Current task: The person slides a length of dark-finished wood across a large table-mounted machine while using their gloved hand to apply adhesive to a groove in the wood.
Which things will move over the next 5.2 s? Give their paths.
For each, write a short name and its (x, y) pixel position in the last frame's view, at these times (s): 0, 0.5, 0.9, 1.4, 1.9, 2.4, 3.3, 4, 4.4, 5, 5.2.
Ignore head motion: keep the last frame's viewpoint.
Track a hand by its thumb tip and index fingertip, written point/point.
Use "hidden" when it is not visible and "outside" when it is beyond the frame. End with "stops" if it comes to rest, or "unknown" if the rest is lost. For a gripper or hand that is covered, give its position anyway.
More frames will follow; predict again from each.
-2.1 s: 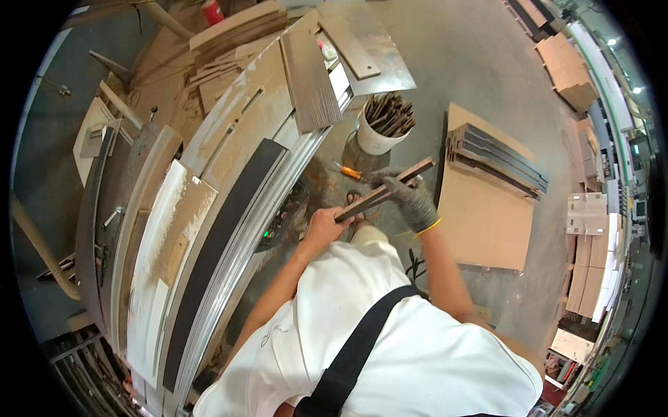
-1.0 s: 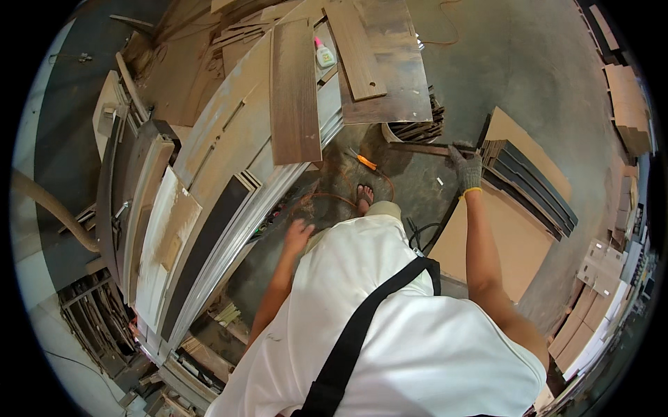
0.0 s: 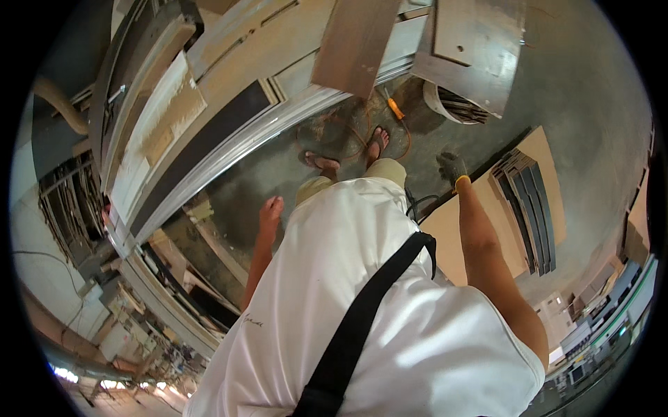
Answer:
long dark-finished wood board: (194, 144) (194, 144) (194, 144) (194, 144) (172, 181) (181, 173) (174, 152) (178, 161) (169, 151) (158, 141) (157, 140)
left hand: (281, 200)/(282, 204) (267, 208)/(270, 207) (243, 217)/(249, 217) (234, 213)/(238, 209) (184, 222)/(188, 217) (152, 211)/(147, 188) (136, 209)/(139, 191) (137, 209)/(140, 191) (130, 188)/(131, 187) (133, 200)/(125, 181) (134, 195)/(132, 178)
right hand: (438, 156)/(440, 154) (424, 149)/(430, 144) (338, 115)/(344, 106) (207, 164)/(188, 139) (205, 158)/(185, 133) (193, 167)/(193, 144) (191, 63)/(195, 46) (186, 80)/(186, 57) (196, 157)/(182, 118) (184, 157)/(166, 127) (183, 152)/(158, 126)

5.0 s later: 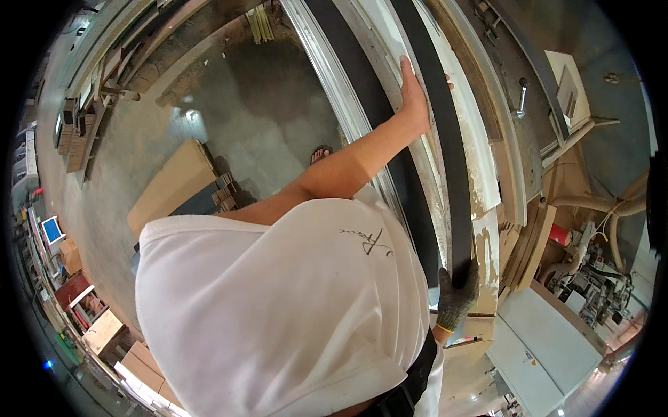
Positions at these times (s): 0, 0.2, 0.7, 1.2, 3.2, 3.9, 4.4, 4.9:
long dark-finished wood board: (447, 130) (446, 122) (450, 92) (476, 93) (457, 87) (453, 84) stops
left hand: (403, 58)/(443, 73) (402, 54)/(429, 66) (403, 26)/(398, 41) outside outside outside stops
right hand: (442, 271)/(474, 261) (446, 268)/(481, 256) (475, 280)/(510, 266) (536, 276)/(564, 266) (512, 250)/(529, 237) (505, 246)/(524, 233) (504, 246)/(521, 232) (502, 243)/(521, 228)

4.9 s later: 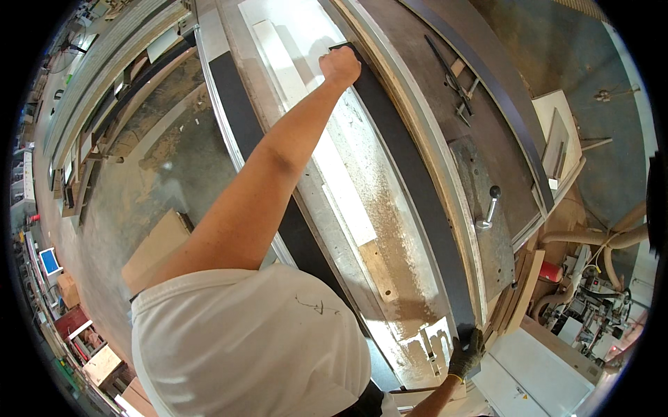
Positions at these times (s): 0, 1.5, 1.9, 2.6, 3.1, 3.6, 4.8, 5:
right hand: (457, 342)/(478, 330) (451, 338)/(472, 325) (450, 337)/(471, 324) (449, 336)/(469, 323) (448, 334)/(468, 322) (448, 334)/(467, 322) (445, 329)/(463, 318) (444, 328)/(462, 317)

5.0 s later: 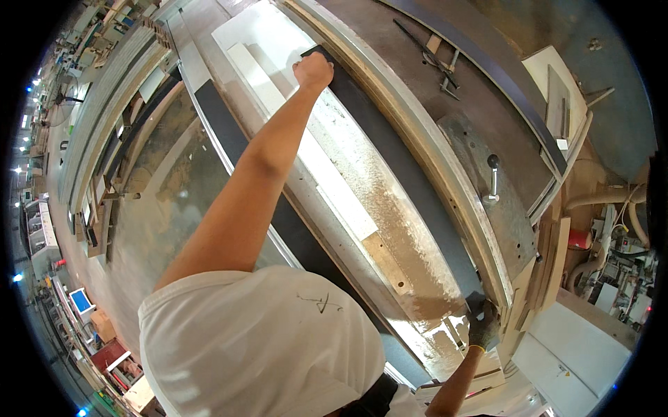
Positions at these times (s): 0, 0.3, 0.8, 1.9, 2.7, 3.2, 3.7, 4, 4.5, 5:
long dark-finished wood board: (410, 172) (412, 177) (414, 182) (398, 155) (372, 119) (378, 122) (383, 134) (384, 140) (380, 133) (369, 114)
left hand: (331, 66)/(321, 67) (327, 72)/(318, 68) (328, 73)/(319, 59) (313, 53)/(304, 41) (295, 32)/(288, 23) (299, 37)/(295, 27) (328, 85)/(311, 75) (327, 87)/(311, 76) unknown
right hand: (470, 315)/(488, 301) (485, 314)/(494, 309) (491, 335)/(491, 335) (487, 326)/(488, 325) (477, 310)/(482, 310) (480, 305)/(484, 302) (477, 299)/(484, 294) (478, 296)/(482, 296) (472, 286)/(477, 283) (465, 270)/(469, 268)

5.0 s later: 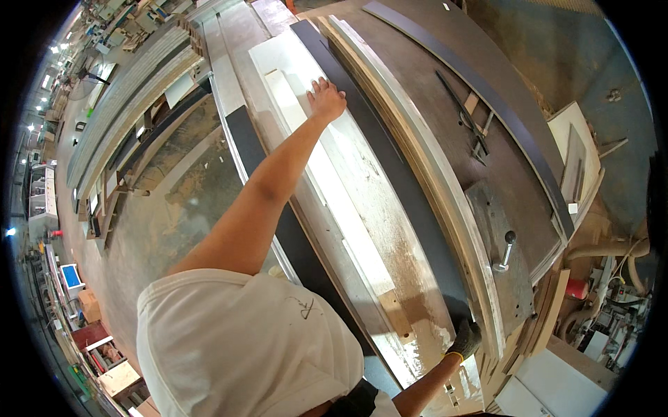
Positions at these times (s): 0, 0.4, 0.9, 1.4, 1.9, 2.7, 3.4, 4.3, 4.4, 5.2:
long dark-finished wood board: (400, 169) (395, 158) (384, 142) (385, 140) (387, 151) (383, 141) (376, 129) (365, 115) (370, 116) (362, 107)
left hand: (342, 95)/(331, 85) (333, 81)/(321, 73) (328, 70)/(320, 61) (340, 91)/(328, 81) (376, 154)/(361, 136) (362, 129)/(348, 113) (350, 109)/(337, 95) (334, 92)/(324, 82) stops
right hand: (464, 323)/(469, 321) (462, 311)/(466, 310) (455, 295)/(462, 291) (454, 293)/(457, 292) (452, 297)/(456, 292) (453, 288)/(456, 277) (450, 265)/(448, 258) (442, 244)/(439, 237) (442, 245)/(439, 237) (439, 231)/(436, 227)

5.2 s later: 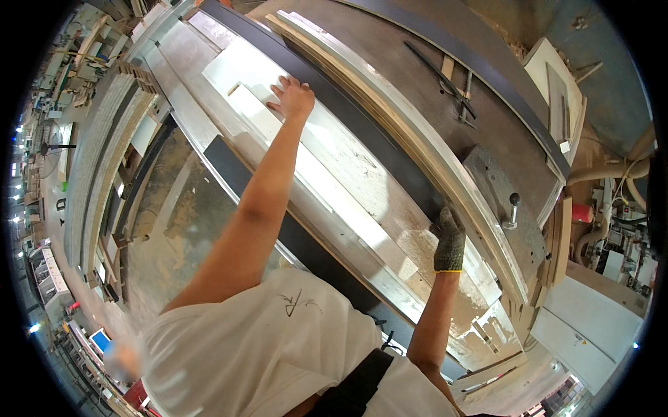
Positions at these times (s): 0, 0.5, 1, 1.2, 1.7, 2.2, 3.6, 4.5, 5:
long dark-finished wood board: (340, 102) (336, 99) (336, 97) (336, 98) (329, 91) (326, 142) (263, 315) (199, 268) (181, 257)
left hand: (305, 85)/(289, 77) (308, 88)/(293, 78) (308, 89)/(294, 80) (306, 88)/(294, 79) (305, 77)/(294, 73) (308, 119)/(316, 124) (282, 338)/(301, 325) (218, 286)/(244, 293) (209, 270)/(225, 268)
right hand: (447, 209)/(442, 204) (454, 200)/(450, 199) (455, 199)/(451, 200) (457, 198)/(452, 200) (469, 204)/(461, 206) (439, 297)/(441, 284) (305, 355)/(318, 349) (251, 331)/(266, 333) (234, 330)/(254, 327)

